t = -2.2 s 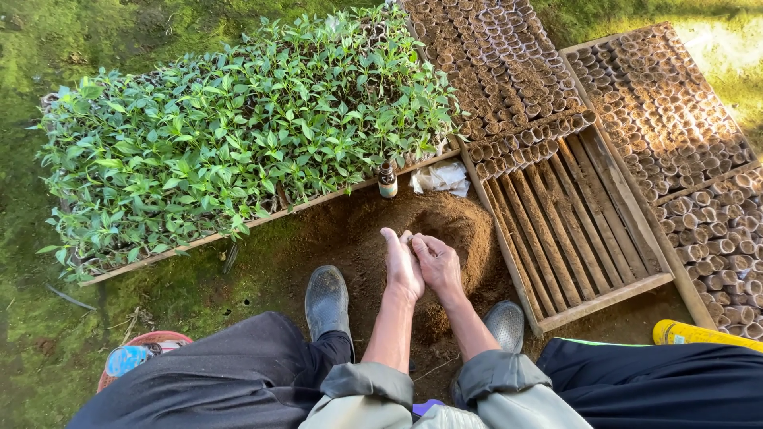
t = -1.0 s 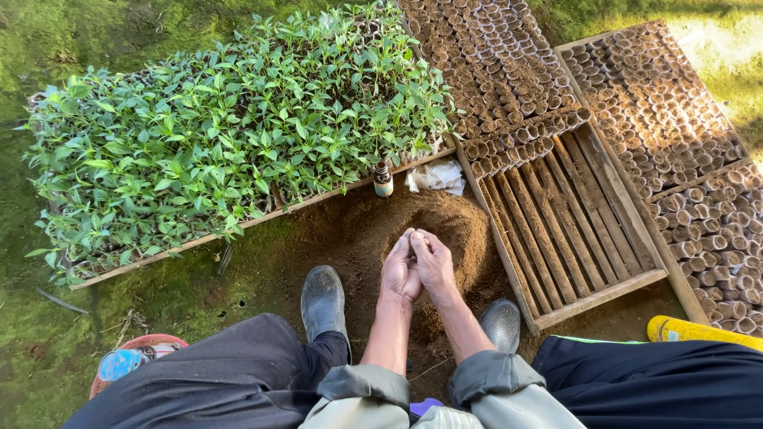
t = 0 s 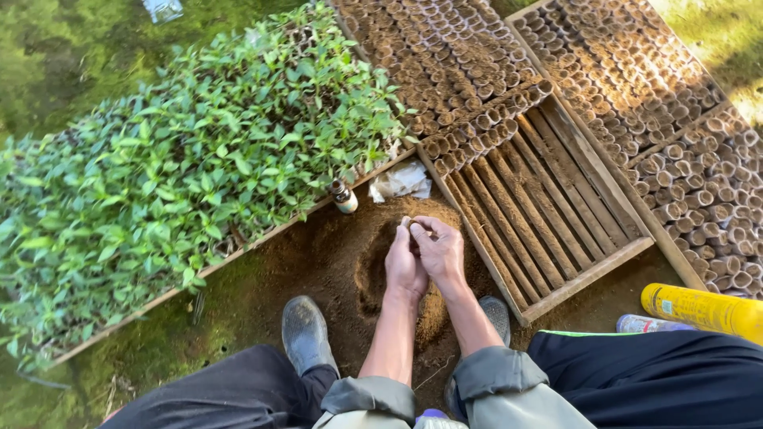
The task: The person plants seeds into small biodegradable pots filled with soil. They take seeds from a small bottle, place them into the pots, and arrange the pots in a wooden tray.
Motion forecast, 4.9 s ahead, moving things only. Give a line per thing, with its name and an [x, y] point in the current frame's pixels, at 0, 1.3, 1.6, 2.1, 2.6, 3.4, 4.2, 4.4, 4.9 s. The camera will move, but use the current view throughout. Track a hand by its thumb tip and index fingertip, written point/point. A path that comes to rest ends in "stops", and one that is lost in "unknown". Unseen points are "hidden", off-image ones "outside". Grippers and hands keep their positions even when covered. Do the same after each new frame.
small soil-filled seedling pot: [412, 228] [523, 126] [519, 130] [524, 127] [515, 126] stops
small translucent seedling pot sleeve: hidden hidden hidden hidden hidden [422, 186] [406, 232] [398, 247] [380, 271]
left hand: [410, 225]/[419, 218] [534, 145]/[513, 128] [528, 147]/[515, 124] [533, 145]/[515, 124] [491, 175]/[485, 183] [384, 212]/[384, 209] [401, 227]/[391, 221] [389, 238]/[388, 238] [369, 264]/[364, 256]
right hand: [416, 224]/[416, 219] [523, 120]/[524, 118] [517, 119]/[519, 117] [530, 113]/[526, 115] [513, 158]/[515, 158] [415, 183]/[416, 183] [430, 216]/[424, 231] [419, 235]/[415, 247] [387, 275]/[384, 278]

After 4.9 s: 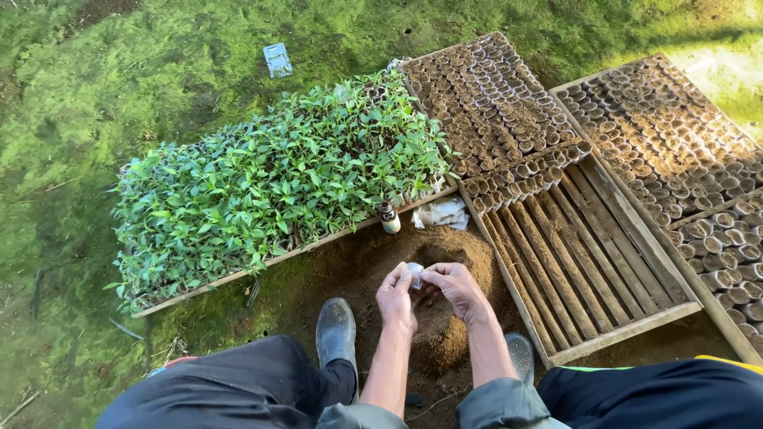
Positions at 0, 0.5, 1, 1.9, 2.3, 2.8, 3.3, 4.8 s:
small translucent seedling pot sleeve: [414, 274] [412, 270] [418, 278] [421, 286] [405, 284] [398, 279] [406, 281] [408, 283]
left hand: [405, 270]/[402, 263] [400, 282]/[402, 266] [413, 284]/[416, 282] [416, 289]/[418, 291] [397, 288]/[400, 290] [389, 286]/[391, 286] [396, 284]/[397, 287] [406, 276]/[408, 278]
right hand: [419, 274]/[417, 277] [414, 271]/[413, 278] [414, 279]/[414, 288] [423, 287]/[427, 289] [427, 282]/[433, 279] [404, 310]/[402, 288] [408, 292]/[412, 303] [405, 290]/[416, 284]

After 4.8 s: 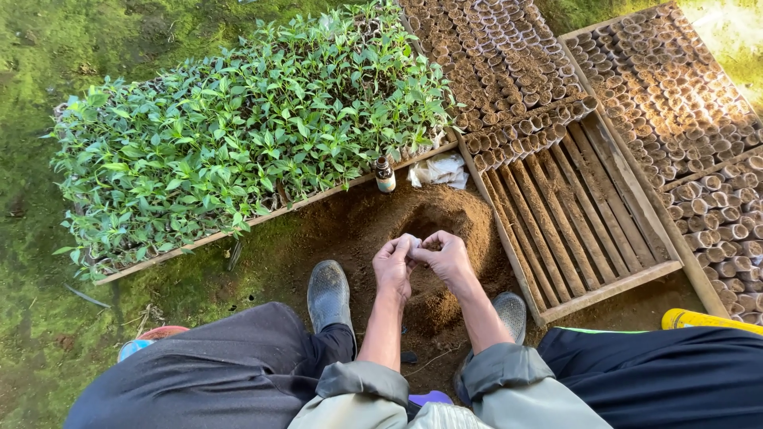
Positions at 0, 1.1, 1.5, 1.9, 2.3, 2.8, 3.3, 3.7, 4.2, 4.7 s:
left hand: [409, 238]/[411, 239] [396, 242]/[400, 242] [397, 241]/[401, 242] [399, 242]/[403, 241] [399, 242]/[403, 241] [399, 242]/[404, 241] [401, 243]/[408, 246] [410, 243]/[411, 244] [404, 230]/[410, 222] [405, 225]/[410, 218]
right hand: [411, 253]/[422, 247] [427, 237]/[423, 239] [423, 239]/[418, 235] [424, 241]/[418, 236] [426, 241]/[419, 235] [429, 245]/[421, 238] [421, 258]/[419, 249] [424, 247]/[424, 247] [428, 237]/[423, 229] [416, 236]/[412, 244]

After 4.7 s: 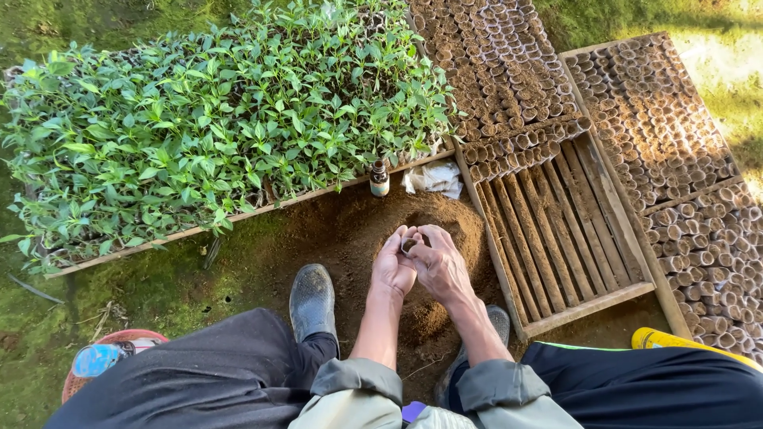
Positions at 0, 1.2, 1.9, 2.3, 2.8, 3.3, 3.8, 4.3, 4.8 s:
right hand: [413, 250]/[409, 258] [394, 303]/[390, 287] [412, 263]/[419, 261] [424, 243]/[419, 240] [421, 244]/[414, 238] [420, 244]/[412, 238] [422, 261]/[412, 250] [416, 257]/[415, 254] [416, 244]/[414, 243]

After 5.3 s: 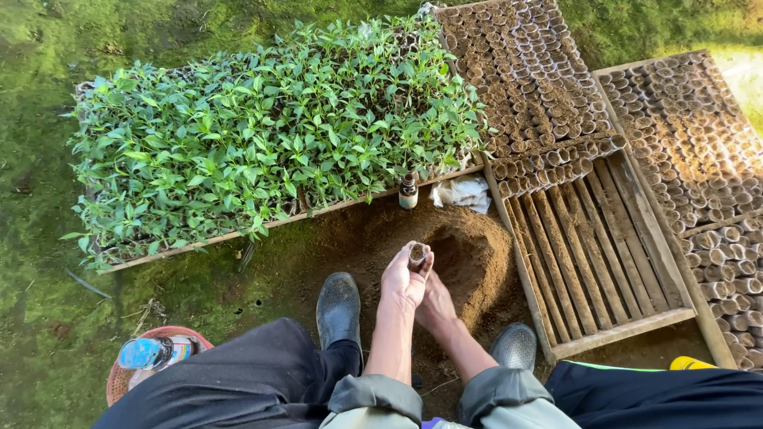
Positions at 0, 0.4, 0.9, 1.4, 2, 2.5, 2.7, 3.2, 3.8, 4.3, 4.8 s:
small translucent seedling pot sleeve: [417, 255] [424, 256] [431, 259] [432, 262] [433, 261] [434, 256] [425, 254] [424, 250] stops
left hand: [407, 247]/[414, 244] [411, 247]/[422, 244] [415, 247]/[422, 242] [420, 248]/[423, 242] [421, 248]/[426, 244] [421, 247]/[432, 243] [411, 248]/[423, 246] [413, 241]/[420, 239] [418, 242]/[423, 233] stops
right hand: [412, 292]/[412, 273] [426, 298]/[424, 298] [450, 255]/[445, 249] [449, 257]/[442, 250] [446, 256]/[447, 245] [434, 248]/[436, 246] [448, 252]/[449, 251] [420, 303]/[419, 299] [448, 250]/[444, 240] [440, 247]/[441, 238] [431, 242]/[428, 243]

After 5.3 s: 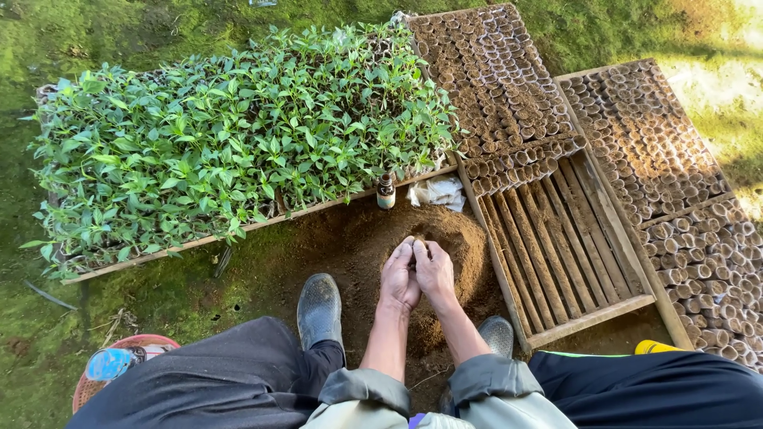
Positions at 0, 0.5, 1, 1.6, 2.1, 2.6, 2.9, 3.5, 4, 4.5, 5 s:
small translucent seedling pot sleeve: [416, 248] [416, 248] [413, 246] [400, 247] [403, 243] [410, 246] [412, 246] [415, 249] [442, 239] [573, 178] [578, 153]
left hand: [406, 245]/[410, 237] [408, 245]/[412, 236] [406, 243]/[411, 236] [385, 243]/[400, 239] [388, 237]/[398, 229] [395, 237]/[402, 230] [397, 238]/[403, 231] [404, 246]/[407, 238] [435, 234]/[435, 238] [590, 176]/[564, 178] [593, 144]/[567, 150]
right hand: [414, 235]/[412, 238] [421, 241]/[418, 245] [424, 246]/[422, 251] [401, 288]/[407, 272] [409, 298]/[405, 299] [412, 242]/[414, 232] [425, 235]/[424, 233] [421, 243]/[427, 236] [454, 228]/[455, 223] [565, 176]/[563, 174] [567, 152]/[565, 150]

